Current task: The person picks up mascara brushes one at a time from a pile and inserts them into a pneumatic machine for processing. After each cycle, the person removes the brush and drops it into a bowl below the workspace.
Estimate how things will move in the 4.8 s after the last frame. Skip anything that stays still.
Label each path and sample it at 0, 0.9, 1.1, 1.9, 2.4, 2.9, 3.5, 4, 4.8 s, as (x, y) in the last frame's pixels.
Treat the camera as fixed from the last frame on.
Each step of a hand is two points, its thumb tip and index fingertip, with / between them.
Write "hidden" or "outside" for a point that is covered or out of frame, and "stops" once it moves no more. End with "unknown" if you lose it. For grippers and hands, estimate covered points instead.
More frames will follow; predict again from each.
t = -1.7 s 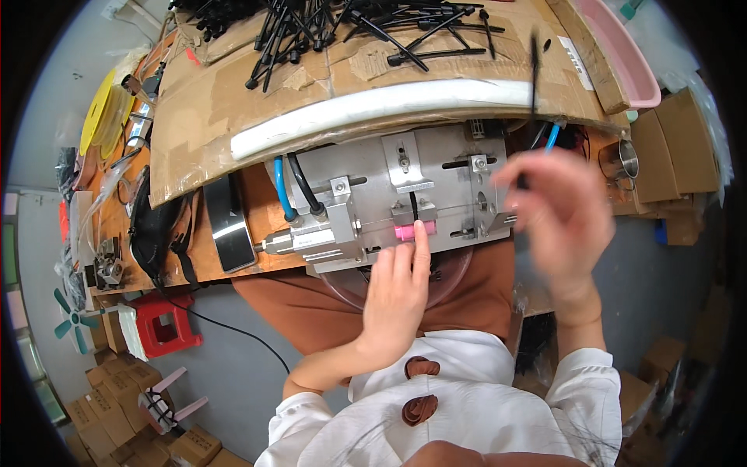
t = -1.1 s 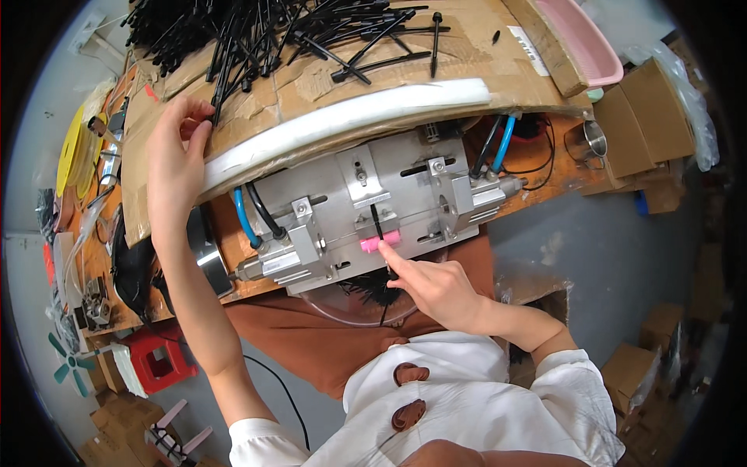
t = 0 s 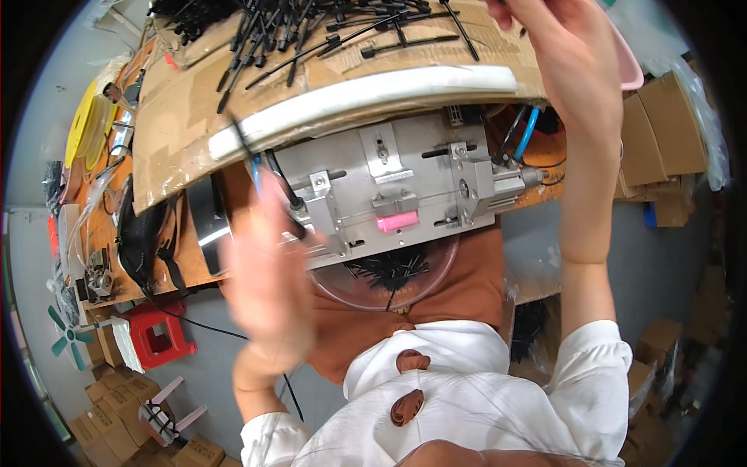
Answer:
black mascara brush: (264, 175) (406, 216) hidden hidden hidden hidden hidden hidden hidden
black mascara brush: hidden (429, 216) (400, 219) (402, 223) hidden hidden hidden hidden hidden
black mascara brush: hidden hidden (326, 54) (338, 193) (397, 217) hidden hidden hidden hidden
black mascara brush: hidden hidden hidden hidden (540, 44) (400, 220) hidden hidden hidden
black mascara brush: hidden hidden hidden hidden hidden hidden (339, 58) (310, 129) (402, 216)
left hand: (308, 227)/(290, 168) (328, 122)/(346, 69) (304, 50)/(327, 29) (362, 257)/(369, 224) (397, 268)/(401, 216) (309, 47)/(336, 25) (297, 78)/(310, 64) (312, 212)/(327, 181) (397, 275)/(402, 220)
right hand: outside (429, 267)/(430, 220) (409, 265)/(401, 221) outside (537, 104)/(535, 70) (414, 265)/(404, 225) (451, 8)/(462, 6) outside (479, 217)/(495, 170)

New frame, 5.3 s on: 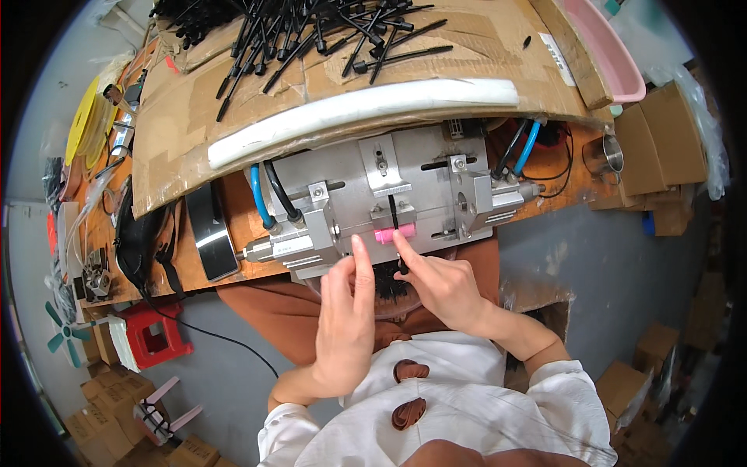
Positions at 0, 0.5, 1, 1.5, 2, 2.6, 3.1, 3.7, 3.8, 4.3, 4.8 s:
black mascara brush: hidden (306, 63) (280, 121) (398, 225) (397, 234) hidden hidden hidden hidden hidden hidden
black mascara brush: hidden (363, 50) (441, 37) (589, 52) (403, 230) (396, 230) (396, 230) (396, 230) (396, 230) hidden hidden
black mascara brush: hidden hidden hidden hidden hidden (301, 56) (293, 55) (289, 108) (288, 113) (350, 177) (394, 225)
black mascara brush: hidden hidden hidden hidden hidden hidden hidden hidden hidden (531, 27) (560, 82)
left hand: (358, 292)/(356, 233) (295, 67)/(306, 51) (290, 199)/(286, 151) (390, 277)/(394, 228) (305, 64)/(308, 34) (281, 59)/(283, 47) (277, 58)/(288, 41) (278, 117)/(288, 98) (294, 124)/(292, 106) (355, 280)/(363, 248) (400, 274)/(400, 226)
right hand: (402, 279)/(397, 231) (381, 35)/(371, 25) outside (631, 110)/(591, 63) (407, 281)/(405, 237) (428, 130)/(411, 98) (413, 33)/(408, 26) (426, 44)/(407, 32) (408, 27)/(399, 18) (547, 44)/(527, 37) (545, 166)/(549, 131)

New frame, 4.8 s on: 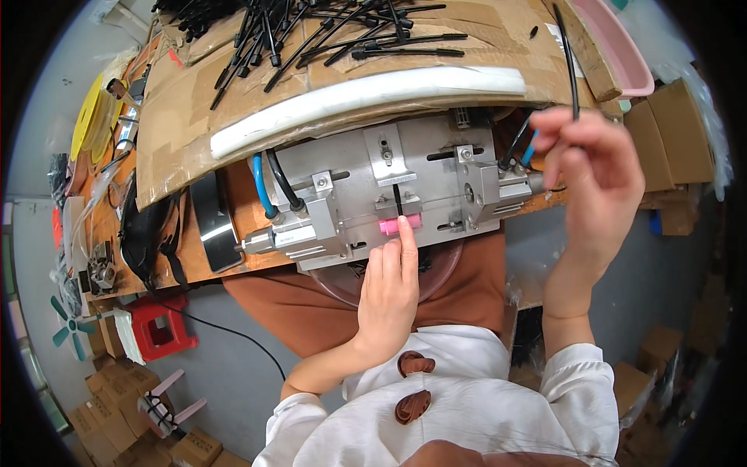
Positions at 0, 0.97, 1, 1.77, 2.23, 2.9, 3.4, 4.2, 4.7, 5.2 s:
black mascara brush: (570, 68) (406, 219) (406, 219) hidden hidden hidden hidden hidden hidden hidden
black mascara brush: hidden (289, 69) (282, 74) (399, 216) (398, 216) hidden hidden hidden hidden hidden
black mascara brush: hidden hidden hidden hidden (551, 98) (406, 221) hidden hidden hidden hidden
black mascara brush: hidden hidden hidden hidden hidden hidden (326, 181) (404, 222) hidden hidden
black mascara brush: hidden hidden hidden hidden hidden hidden (350, 47) (435, 214) (408, 219) hidden
left hand: (406, 267)/(406, 217) (272, 112)/(276, 98) (269, 118)/(274, 103) (405, 272)/(403, 224) (406, 267)/(404, 217) (221, 52)/(233, 37) (348, 245)/(324, 178) (400, 275)/(391, 217) (307, 205)/(295, 147) (243, 66)/(250, 51)
right hand: (555, 156)/(559, 119) (402, 14)/(396, 1) (399, 14)/(395, 3) outside (518, 185)/(537, 139) (409, 270)/(402, 226) (370, 33)/(388, 23) (438, 260)/(441, 216) (439, 241)/(421, 194) (385, 21)/(376, 17)

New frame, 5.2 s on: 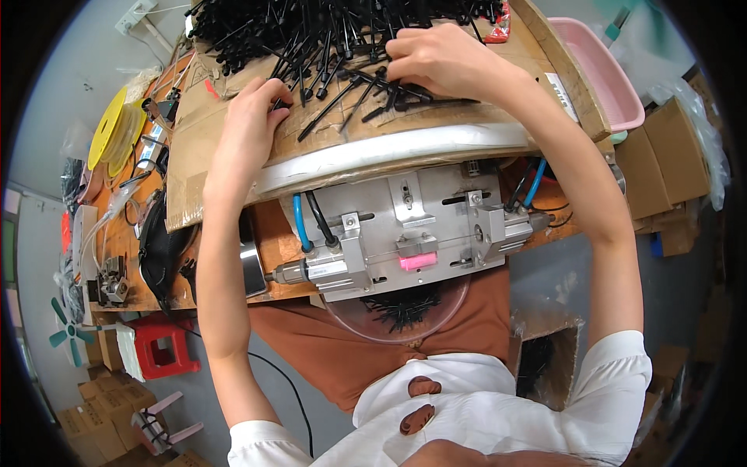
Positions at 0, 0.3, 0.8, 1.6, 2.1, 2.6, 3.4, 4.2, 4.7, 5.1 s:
black mascara brush: (280, 105) (278, 106) (225, 42) (416, 252) hidden hidden hidden hidden hidden hidden
black mascara brush: hidden (419, 19) (507, 23) (581, 113) (414, 260) hidden hidden hidden hidden hidden
black mascara brush: hidden hidden hidden hidden (316, 98) (383, 230) hidden hidden hidden hidden
black mascara brush: hidden hidden hidden hidden hidden hidden (419, 100) (409, 252) (412, 254) (420, 265)
black mascara brush: hidden hidden hidden hidden hidden hidden hidden (541, 81) (560, 126) (429, 258)
left hand: (275, 108)/(282, 94) (268, 109)/(279, 97) (195, 73)/(211, 64) (411, 302)/(418, 257) (300, 105)/(312, 88) (390, 289)/(386, 237) (408, 113)/(394, 98) (409, 312)/(411, 263) (414, 300)/(417, 255) (357, 164)/(366, 145)
right hand: (404, 75)/(397, 71) (410, 31)/(405, 36) (480, 37)/(464, 38) (562, 170)/(562, 147) (418, 307)/(420, 265) (477, 99)/(467, 78) (446, 81)/(449, 77) (550, 67)/(529, 68) (564, 171)/(558, 150) (431, 308)/(430, 266)

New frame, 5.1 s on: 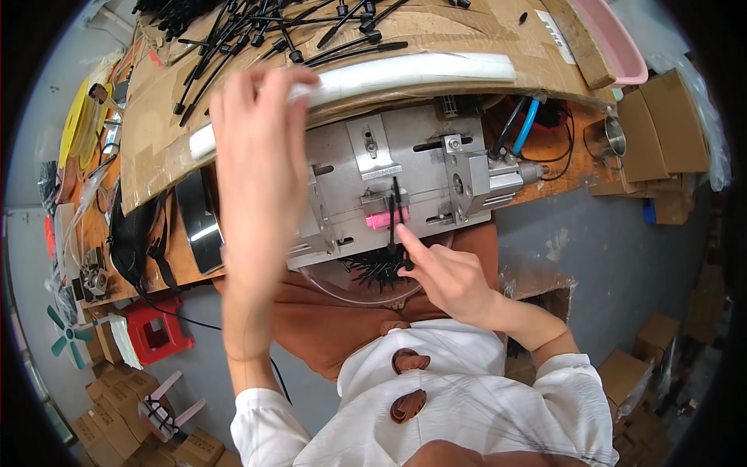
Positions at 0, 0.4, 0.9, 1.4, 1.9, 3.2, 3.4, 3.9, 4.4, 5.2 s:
black mascara brush: (400, 216) (386, 216) (386, 219) hidden hidden hidden hidden hidden hidden hidden
black mascara brush: hidden (333, 58) (294, 88) (383, 213) hidden hidden hidden hidden hidden hidden
black mascara brush: hidden hidden (341, 56) outside (445, 226) hidden hidden hidden hidden hidden
black mascara brush: hidden hidden hidden (242, 79) (242, 79) (383, 212) (383, 197) hidden hidden hidden
black mascara brush: hidden hidden hidden hidden hidden hidden (492, 108) (389, 215) hidden hidden
black mascara brush: hidden hidden hidden hidden hidden hidden hidden hidden (181, 48) (385, 209)
black mascara brush: hidden hidden hidden hidden hidden hidden hidden hidden (283, 79) (451, 185)
left hand: (302, 113)/(311, 89) (291, 77)/(299, 70) (287, 102)/(301, 86) (387, 270)/(386, 223) (370, 239)/(382, 180) (389, 261)/(384, 215) (380, 245)/(387, 189) (259, 34)/(265, 31) (171, 104)/(179, 85) (377, 264)/(383, 207)
right hand: (407, 272)/(402, 225) (400, 263)/(389, 215) (361, 30)/(362, 23) outside (444, 243)/(454, 192) outside (485, 181)/(496, 156) (404, 265)/(387, 225) (337, 44)/(321, 34) (445, 233)/(449, 185)

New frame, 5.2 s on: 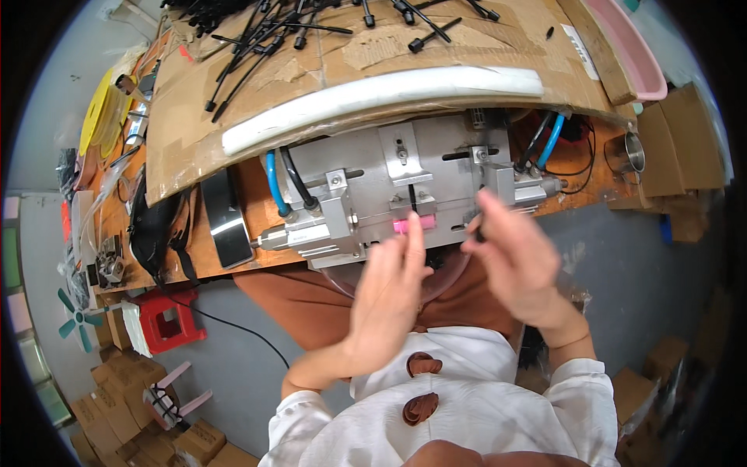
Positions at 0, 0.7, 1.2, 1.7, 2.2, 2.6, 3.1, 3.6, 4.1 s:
black mascara brush: (481, 193) (420, 219) (420, 219) hidden hidden hidden hidden hidden hidden
black mascara brush: hidden (239, 68) (330, 146) (413, 216) hidden hidden hidden hidden hidden
black mascara brush: hidden hidden hidden (608, 43) (412, 219) (420, 216) hidden hidden hidden
black mascara brush: (243, 84) (243, 84) (243, 84) (243, 84) (266, 79) (275, 103) (415, 216) (414, 215) (420, 247)
black mascara brush: hidden hidden hidden hidden hidden hidden (342, 7) (342, 7) (350, 23)
left hand: (402, 266)/(412, 211) (234, 79)/(240, 57) (357, 230)/(342, 141) (424, 266)/(421, 219) (293, 75)/(268, 65) (311, 145)/(294, 133) (420, 269)/(420, 222) (415, 267)/(417, 218) (305, 22)/(321, 8)
right hand: (470, 239)/(478, 192) (442, 195)/(411, 146) outside (620, 106)/(611, 52) (426, 271)/(418, 229) (419, 168)/(393, 121) outside (494, 6)/outside (436, 41)/(425, 29)

